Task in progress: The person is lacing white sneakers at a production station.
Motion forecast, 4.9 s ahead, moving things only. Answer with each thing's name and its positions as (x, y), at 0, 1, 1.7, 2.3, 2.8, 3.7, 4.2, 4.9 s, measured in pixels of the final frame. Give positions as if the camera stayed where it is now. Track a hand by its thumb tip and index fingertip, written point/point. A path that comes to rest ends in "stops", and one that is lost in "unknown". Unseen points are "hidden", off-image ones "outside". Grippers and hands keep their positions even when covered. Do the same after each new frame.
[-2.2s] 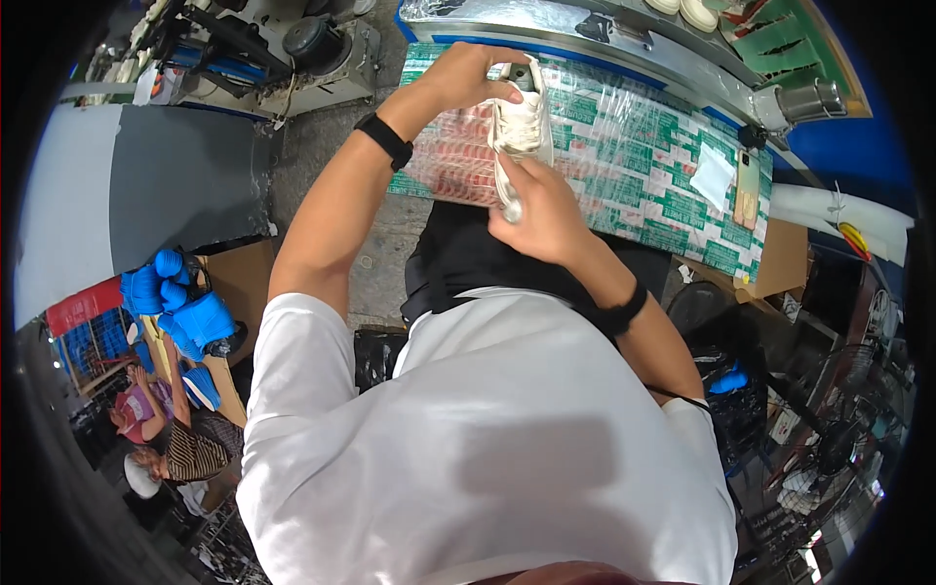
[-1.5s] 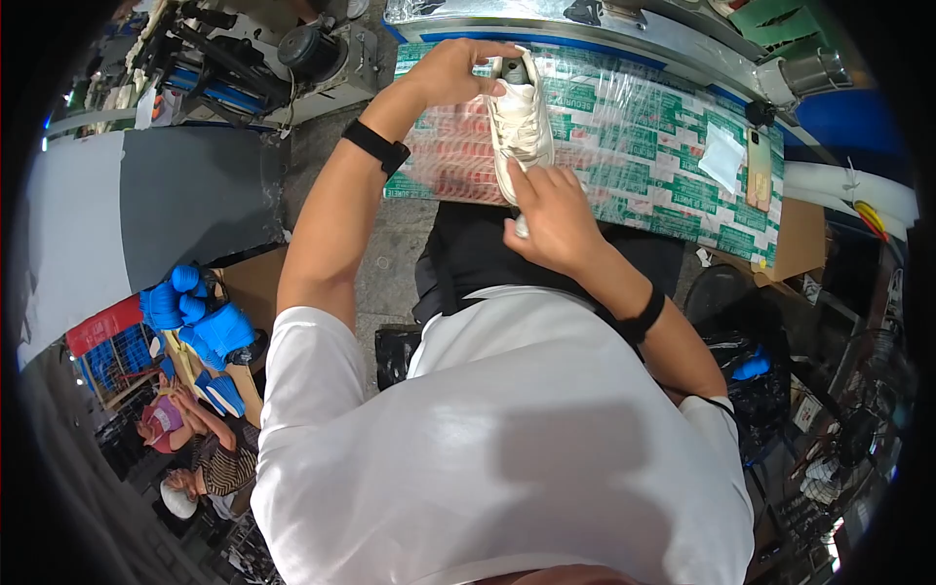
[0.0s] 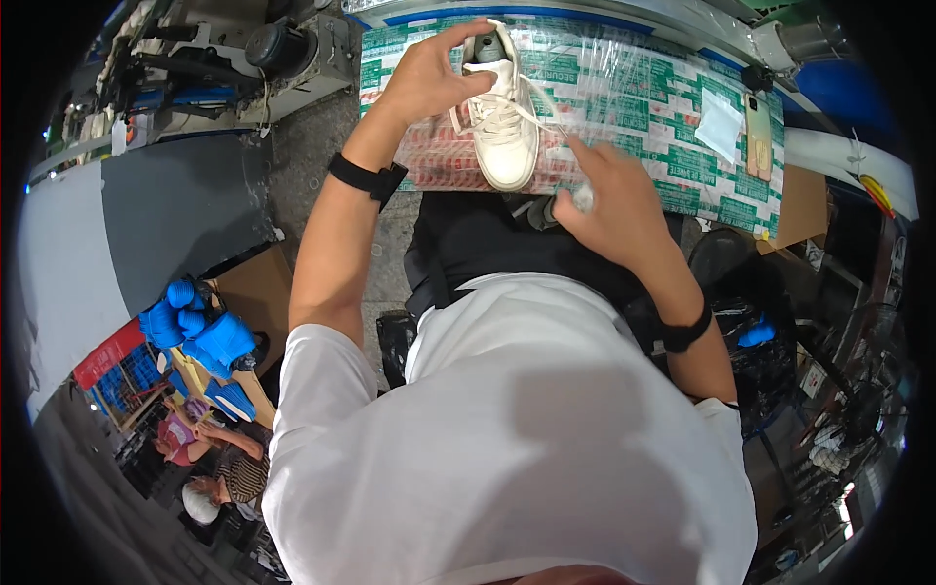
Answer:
white sneaker with green lining: (500, 110) (495, 110) (507, 112) (509, 99) (498, 101) (440, 117) outside outside
lacing hook with white handle: (581, 193) (553, 148) (561, 208) (507, 171) (489, 175) (622, 159) (617, 164) (613, 166)
left hand: (491, 76)/(490, 28) (500, 74)/(488, 29) (505, 74)/(494, 31) (511, 73)/(499, 29) (508, 74)/(495, 31) (448, 84)/(420, 69) outside outside
right hand: (563, 192)/(573, 137) (534, 156)/(530, 103) (542, 197)/(543, 136) (488, 171)/(494, 114) (483, 175)/(479, 120) (615, 150)/(639, 107) (609, 157)/(632, 112) (604, 163)/(624, 117)

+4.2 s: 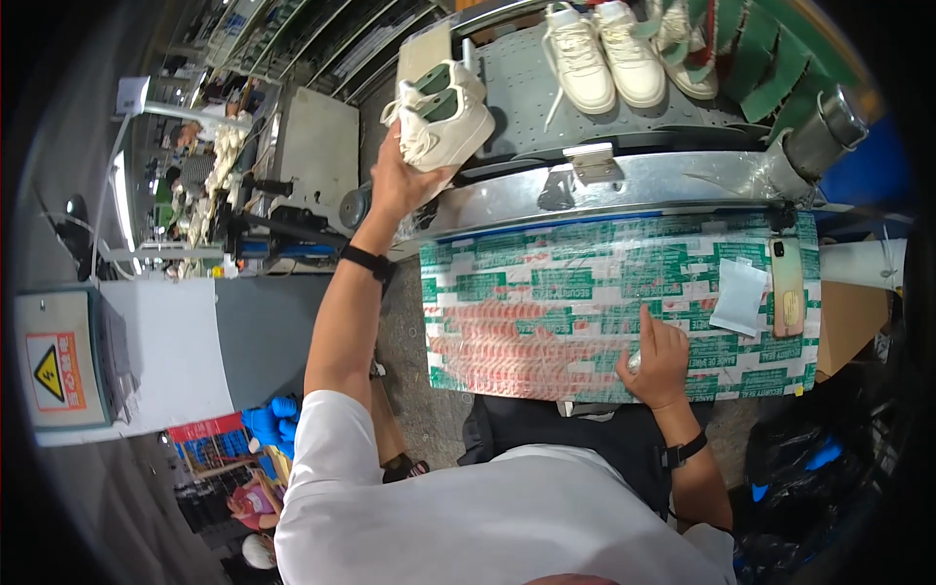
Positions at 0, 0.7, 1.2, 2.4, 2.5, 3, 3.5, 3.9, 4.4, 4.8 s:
white sneaker with green lining: (446, 132) (424, 155) stops
white sneaker with green lining: (581, 61) (575, 64) (492, 181) (520, 344) (517, 345) (521, 349) (524, 354) (524, 355) (523, 355) (518, 343)
lacing hook with white handle: (635, 360) (628, 366) (633, 360) (532, 400) (535, 399) (539, 414) (570, 422) (624, 418) (587, 436) (529, 408)
left hand: (445, 169)/(401, 110) (595, 56)/(575, 62) (496, 206)/(480, 168) (513, 311)/(509, 278) (514, 312)/(511, 280) (525, 329)/(514, 279) (528, 315)/(516, 277) stops
right hand: (631, 351)/(647, 306) (624, 359)/(640, 313) (628, 352)/(644, 307) (531, 392)/(514, 349) (528, 394)/(517, 349) (522, 416)/(518, 372) (556, 419)/(554, 370) (608, 412)/(613, 366) (574, 432)/(567, 386) (523, 399)/(515, 357)

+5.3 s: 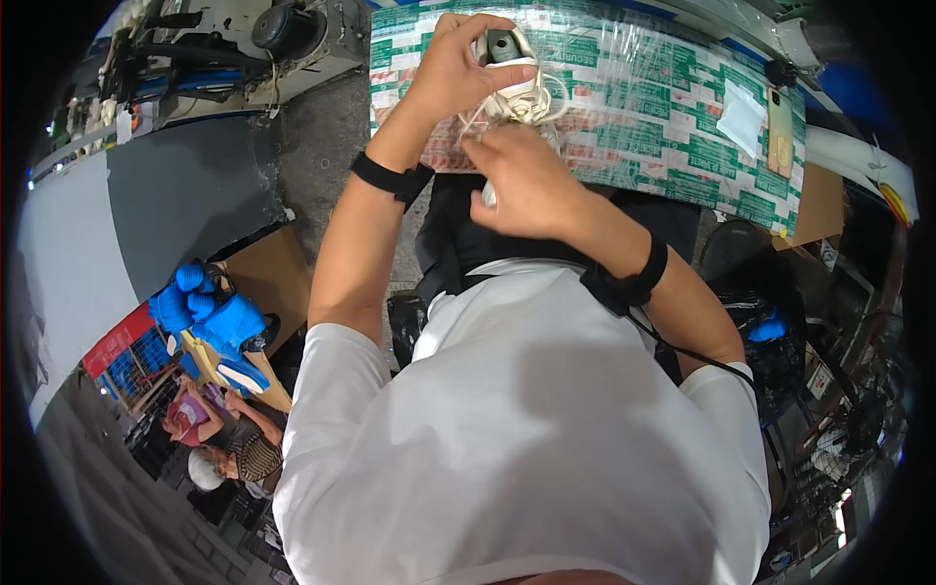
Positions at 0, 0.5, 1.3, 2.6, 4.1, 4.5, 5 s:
white sneaker with green lining: (510, 91) (473, 111) outside outside hidden hidden hidden
white sneaker with green lining: hidden outside outside (532, 94) (538, 109) (540, 103) (541, 111)
lacing hook with white handle: (490, 193) (628, 173) (623, 167) (621, 159) (591, 172) (508, 213) (594, 161)
left hand: (527, 78)/(513, 30) (451, 107)/(433, 88) outside (561, 115)/(517, 75) (544, 69)/(534, 20) (543, 73)/(534, 21) (548, 82)/(534, 22)
right hand: (487, 198)/(471, 143) (610, 169)/(633, 117) (614, 161)/(635, 110) (609, 150)/(631, 102) (563, 179)/(557, 119) (499, 218)/(487, 164) (565, 168)/(576, 102)

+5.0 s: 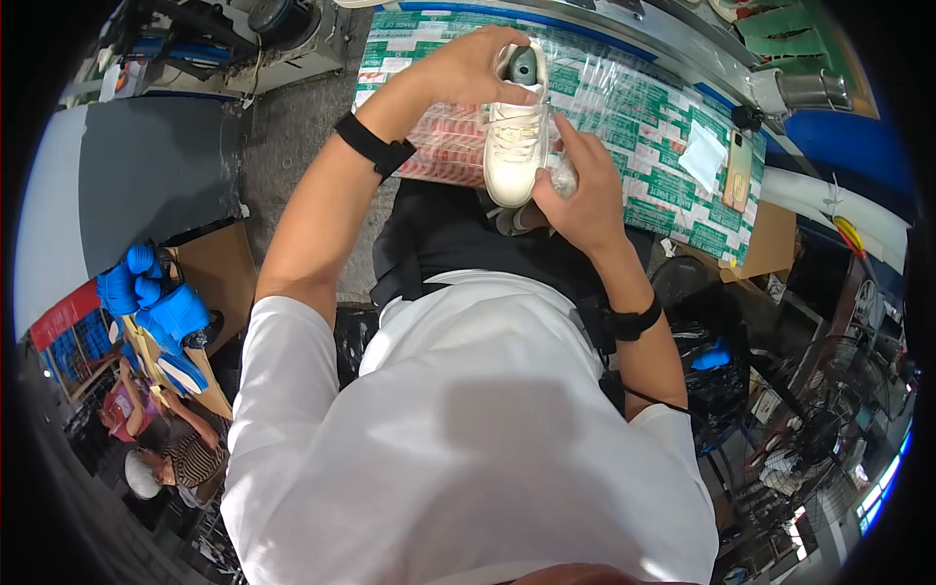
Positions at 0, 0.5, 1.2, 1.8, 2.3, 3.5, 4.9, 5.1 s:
white sneaker with green lining: (515, 127) (512, 129) (513, 127) (515, 130) (513, 131) (522, 126) (461, 115) (427, 67)
lacing hook with white handle: (562, 177) (596, 221) (566, 181) (572, 178) (562, 186) (525, 196) (582, 194) (581, 195)
left hand: (527, 100)/(524, 44) (525, 87)/(516, 40) (530, 83)/(519, 45) (533, 85)/(520, 45) (532, 83)/(522, 44) (541, 91)/(526, 45) (477, 106)/(444, 71) (431, 86)/(419, 30)
right hand: (532, 181)/(552, 121) (569, 219)/(588, 162) (548, 183)/(560, 131) (550, 182)/(556, 128) (546, 188)/(556, 133) (510, 192)/(517, 136) (572, 188)/(597, 146) (572, 189)/(595, 145)

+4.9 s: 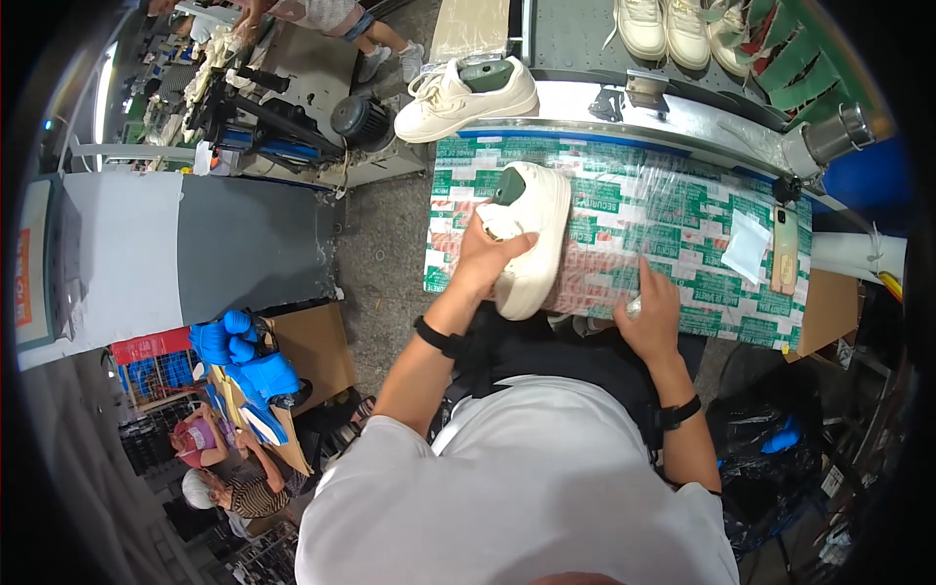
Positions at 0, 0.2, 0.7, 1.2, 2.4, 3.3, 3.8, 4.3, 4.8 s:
white sneaker with green lining: (526, 234) (492, 189) (485, 163) (469, 165) stops
white sneaker with green lining: (641, 28) (641, 28) (641, 28) (632, 30) (586, 245) (590, 239) (588, 251) stops
lacing hook with white handle: (633, 306) (632, 306) (629, 302) (622, 301) (613, 315) (580, 301) (606, 303) (613, 335) (632, 328)
left hand: (532, 236)/(503, 199) (491, 219)/(474, 166) (464, 171)/(465, 123) (653, 15)/(631, 9) (538, 223)/(532, 224) (603, 212)/(607, 172) (608, 215)/(603, 170) (599, 207)/(602, 171) (598, 208)/(601, 171)
right hand: (624, 300)/(645, 257) (625, 301)/(643, 257) (623, 296)/(641, 249) (614, 294)/(633, 250) (603, 309)/(624, 261) (559, 312)/(556, 272) (588, 299)/(615, 250) (601, 329)/(621, 279) (615, 327)/(634, 280)

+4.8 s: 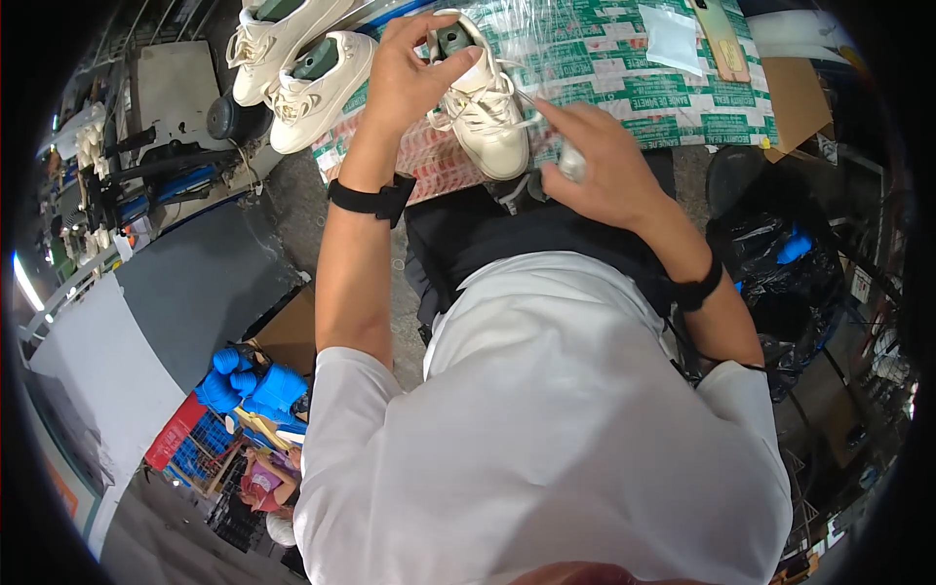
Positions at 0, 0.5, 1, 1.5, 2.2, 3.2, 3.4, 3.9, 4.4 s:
white sneaker with green lining: (481, 102) (477, 101) (471, 91) (456, 94) outside hidden hidden hidden hidden
white sneaker with green lining: outside outside outside outside outside outside outside (497, 82) (501, 87)
lacing hook with white handle: (570, 162) (535, 171) (482, 152) (564, 139) (583, 124) (578, 128) (580, 127) (598, 99) (524, 145)
left hand: (473, 54)/(458, 18) (479, 56)/(459, 23) (481, 56)/(457, 25) (427, 72)/(393, 36) outside outside outside (493, 101)/(460, 84) (482, 47)/outside
right hand: (551, 169)/(547, 109) (520, 168)/(508, 103) (464, 168)/(463, 113) (541, 148)/(534, 80) (575, 119)/(578, 64) (571, 126)/(573, 75) (571, 124)/(576, 68) (577, 99)/(589, 47) (517, 143)/(498, 77)

